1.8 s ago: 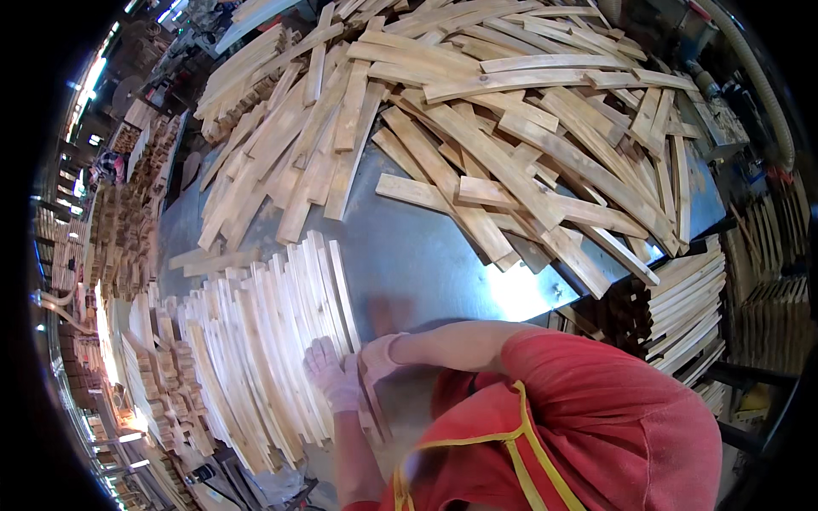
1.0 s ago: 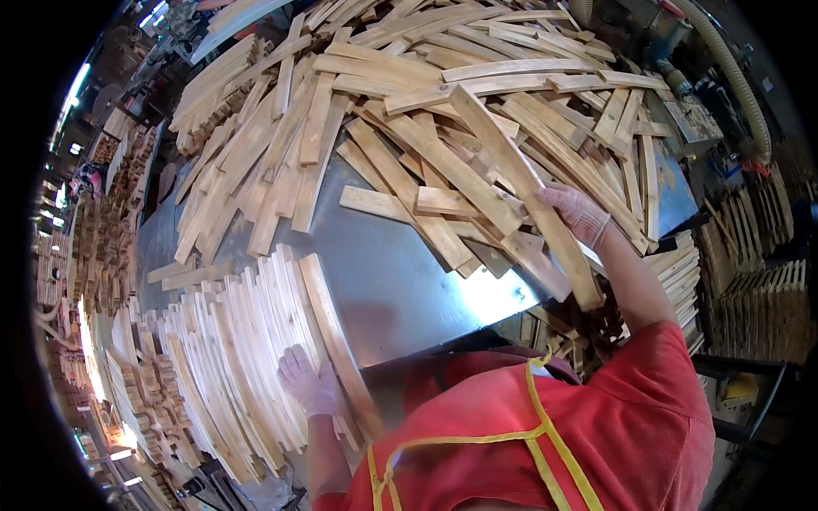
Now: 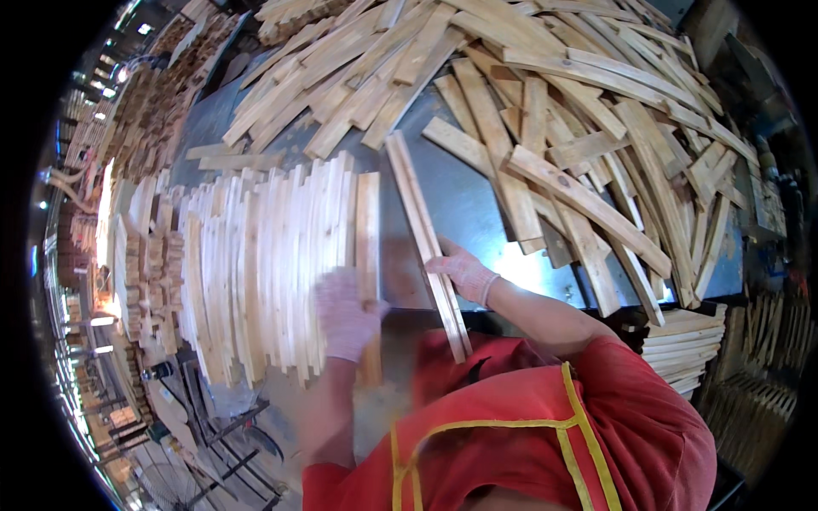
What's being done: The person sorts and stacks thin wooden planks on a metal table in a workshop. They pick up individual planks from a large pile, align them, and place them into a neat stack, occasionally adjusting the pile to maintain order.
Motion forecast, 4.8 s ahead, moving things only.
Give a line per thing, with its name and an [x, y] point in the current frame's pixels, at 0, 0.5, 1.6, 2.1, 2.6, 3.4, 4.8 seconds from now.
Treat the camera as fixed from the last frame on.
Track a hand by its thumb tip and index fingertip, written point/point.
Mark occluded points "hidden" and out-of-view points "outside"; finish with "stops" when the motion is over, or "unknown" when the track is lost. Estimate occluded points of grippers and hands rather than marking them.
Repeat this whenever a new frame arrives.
curved wooden plank: [428, 245] [367, 264] hidden hidden hidden hidden hidden
pale wooden plank: [488, 164] [488, 164] [492, 168] [490, 160] [490, 160] [507, 169] hidden
tan wooden plank: [501, 153] [501, 153] [501, 153] [501, 153] [493, 126] hidden hidden
left hand: [374, 302]/[353, 269] [366, 295]/[347, 261] [386, 290]/[366, 259] [384, 291]/[368, 257] [387, 285]/[369, 251] [404, 283]/[383, 247] [420, 286]/[399, 252]
right hand: [424, 265]/[422, 242] [380, 298]/[380, 281] [454, 173]/[466, 168] [539, 81]/[547, 71] [503, 175]/[524, 141] [570, 227]/[584, 209] [548, 255]/[555, 221]

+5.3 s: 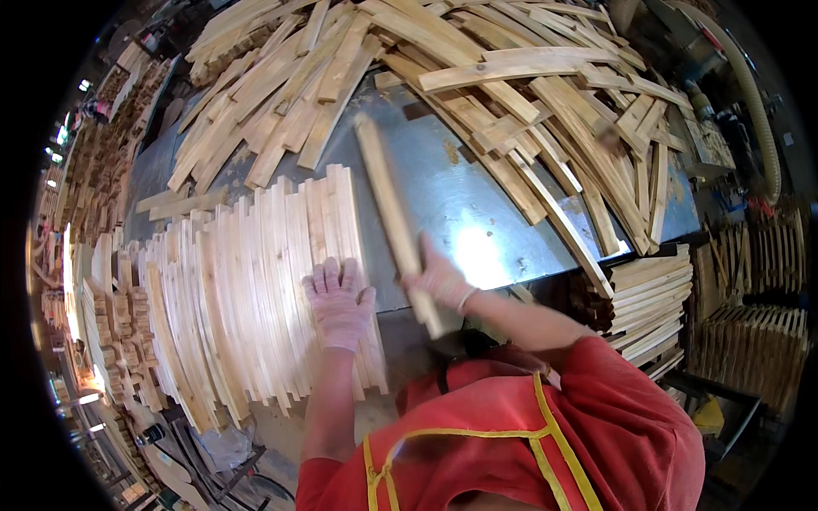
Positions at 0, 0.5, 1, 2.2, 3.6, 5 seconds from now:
pair of wooden planks: [397, 224] [368, 261] hidden hidden hidden hidden
white-edged wooden plank: [560, 220] [560, 211] [474, 249] hidden hidden hidden
tan wooden plank: [479, 143] [479, 143] [479, 143] [367, 276] hidden hidden
curved wooden plank: hidden hidden hidden hidden [503, 102] [570, 219]
right hand: [403, 282]/[422, 243] [550, 209]/[559, 199] [473, 254]/[475, 246] [471, 301]/[450, 269] [498, 123]/[508, 105] [579, 267]/[587, 243]

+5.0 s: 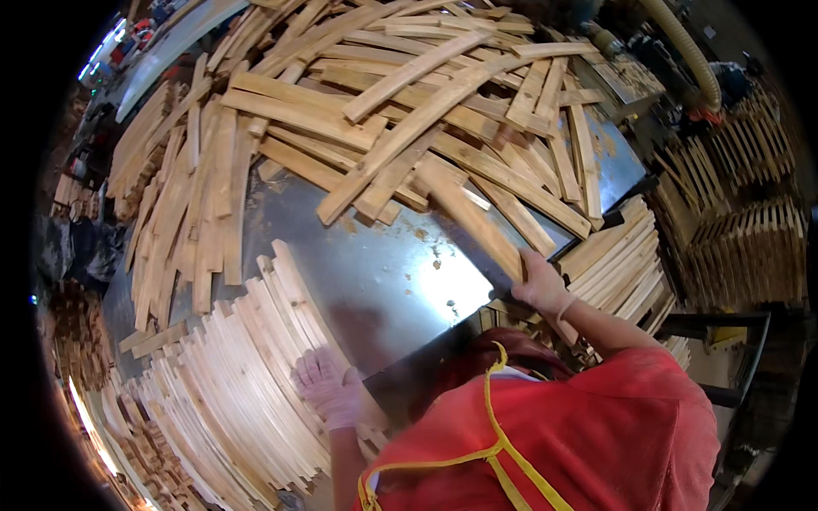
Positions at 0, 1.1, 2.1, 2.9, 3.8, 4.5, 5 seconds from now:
curved wooden plank: [488, 239] [357, 311] hidden hidden hidden hidden hidden
curved wooden plank: hidden hidden [453, 276] hidden [374, 289] [361, 288] [361, 288]
bundle of aligned planks: hidden hidden hidden hidden [330, 350] [322, 336] [298, 339]
left hand: [353, 374]/[318, 349] [355, 357]/[323, 339] [376, 361]/[341, 338] [225, 490]/[210, 485] [403, 447]/[405, 439] [352, 418]/[341, 394] [330, 430]/[311, 426]
right hand: [512, 287]/[515, 255] [366, 341]/[370, 321] [513, 311]/[500, 286] [401, 349]/[402, 318] [413, 320]/[407, 300] [383, 368]/[376, 357] [323, 439]/[334, 434]

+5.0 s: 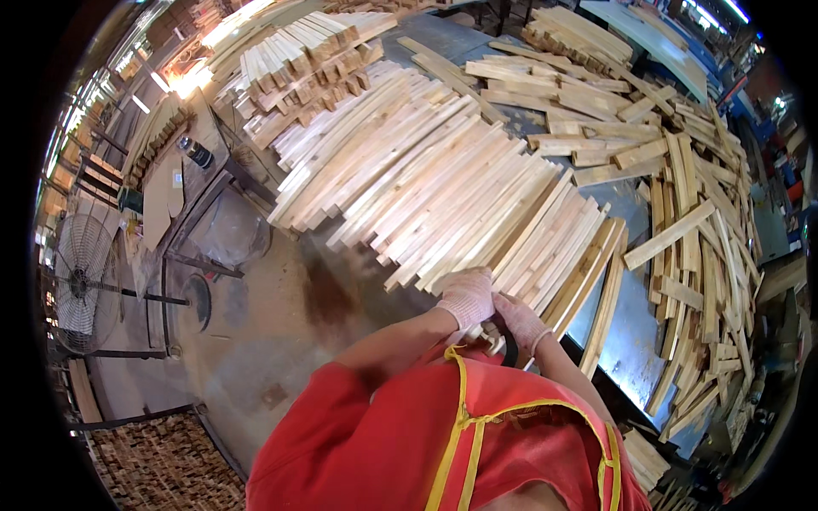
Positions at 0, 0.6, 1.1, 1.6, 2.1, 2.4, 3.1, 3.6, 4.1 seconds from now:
curved wooden plank: [606, 300] [607, 298] [579, 289] hidden hidden hidden hidden hidden hidden
bundle of aligned planks: [537, 249] [532, 271] [532, 271] [546, 279] [560, 287] [618, 244] [532, 268] [525, 275] [534, 271]
left hand: [498, 304]/[480, 281] [319, 191]/[314, 155] [382, 268]/[369, 235] [493, 351]/[487, 355] [558, 267]/[524, 250] [609, 244]/[577, 204] [486, 239]/[500, 230] [474, 376]/[468, 368] [498, 360]/[506, 365]
right hand: [490, 299]/[485, 308] [579, 347]/[605, 337] [556, 312]/[565, 306] [580, 300]/[580, 290] [593, 279]/[595, 276] [651, 275]/[653, 260] [569, 306]/[591, 280] [569, 306]/[576, 287] [570, 314]/[562, 301]

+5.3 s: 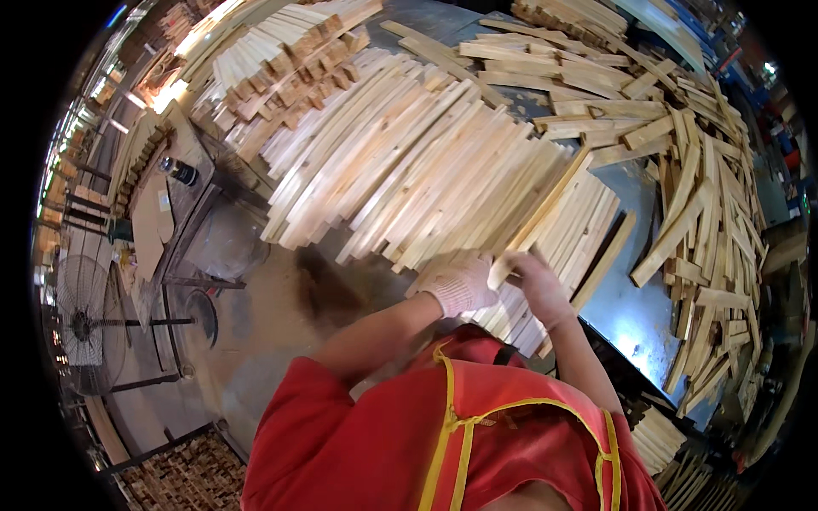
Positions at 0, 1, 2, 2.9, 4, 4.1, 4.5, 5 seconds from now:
bundle of aligned planks: [537, 249] [538, 252] [561, 243] [261, 43] [264, 30] stops
left hand: [493, 296]/[485, 258] [413, 297]/[389, 284] [541, 279]/[508, 232] [226, 45]/[230, 44] [400, 292]/[402, 287] [411, 302]/[413, 296] [470, 306]/[473, 300] [527, 298]/[530, 293]
right hand: [506, 262]/[513, 243] [576, 277]/[577, 268] [610, 263]/[608, 259] [288, 10]/[305, 11] [511, 412]/[518, 376] [508, 422]/[526, 395] [491, 464]/[492, 447] [514, 454]/[513, 443]

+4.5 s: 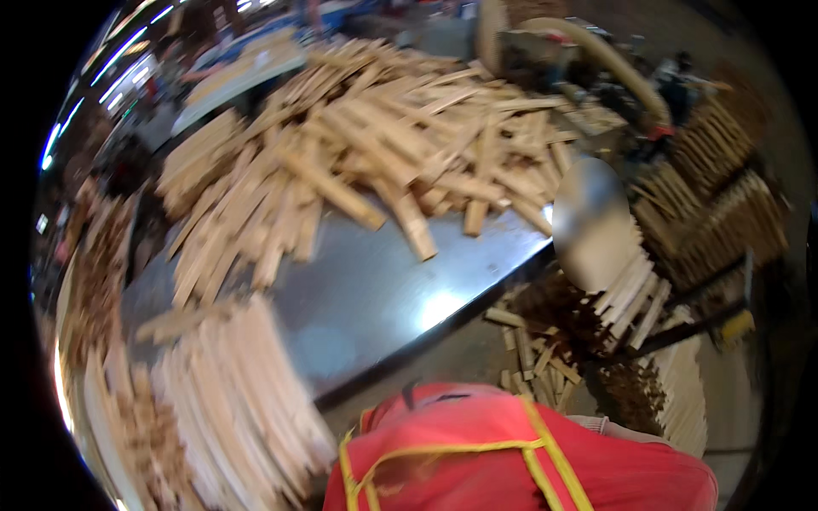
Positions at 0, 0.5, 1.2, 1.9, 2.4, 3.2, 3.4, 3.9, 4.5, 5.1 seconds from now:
yellowish knotted plank: hidden hidden [454, 176] [362, 243] [338, 173] hidden hidden hidden hidden hidden
pair of wooden planks: hidden hidden hidden hidden [392, 237] [349, 269] [339, 316] [296, 364] stops
pair of long curved planks: hidden hidden hidden hidden [399, 134] [399, 134] [399, 134] [335, 273] [323, 290] [313, 354]
left hand: [385, 422]/[382, 417] [398, 369]/[396, 363] [392, 368]/[386, 364] [366, 307]/[363, 303] [321, 397]/[291, 390] [363, 342]/[336, 335] [380, 367]/[354, 362] [329, 390]/[299, 379] [354, 330]/[348, 320] [355, 390]/[319, 380]
right hand: [547, 440]/[533, 432] [538, 426]/[531, 420] [460, 187]/[459, 182] [357, 221]/[329, 233] [381, 264]/[379, 258] [352, 283]/[349, 247] [358, 350]/[356, 317] [320, 314]/[292, 288] [336, 309]/[320, 301] [323, 355]/[320, 341]

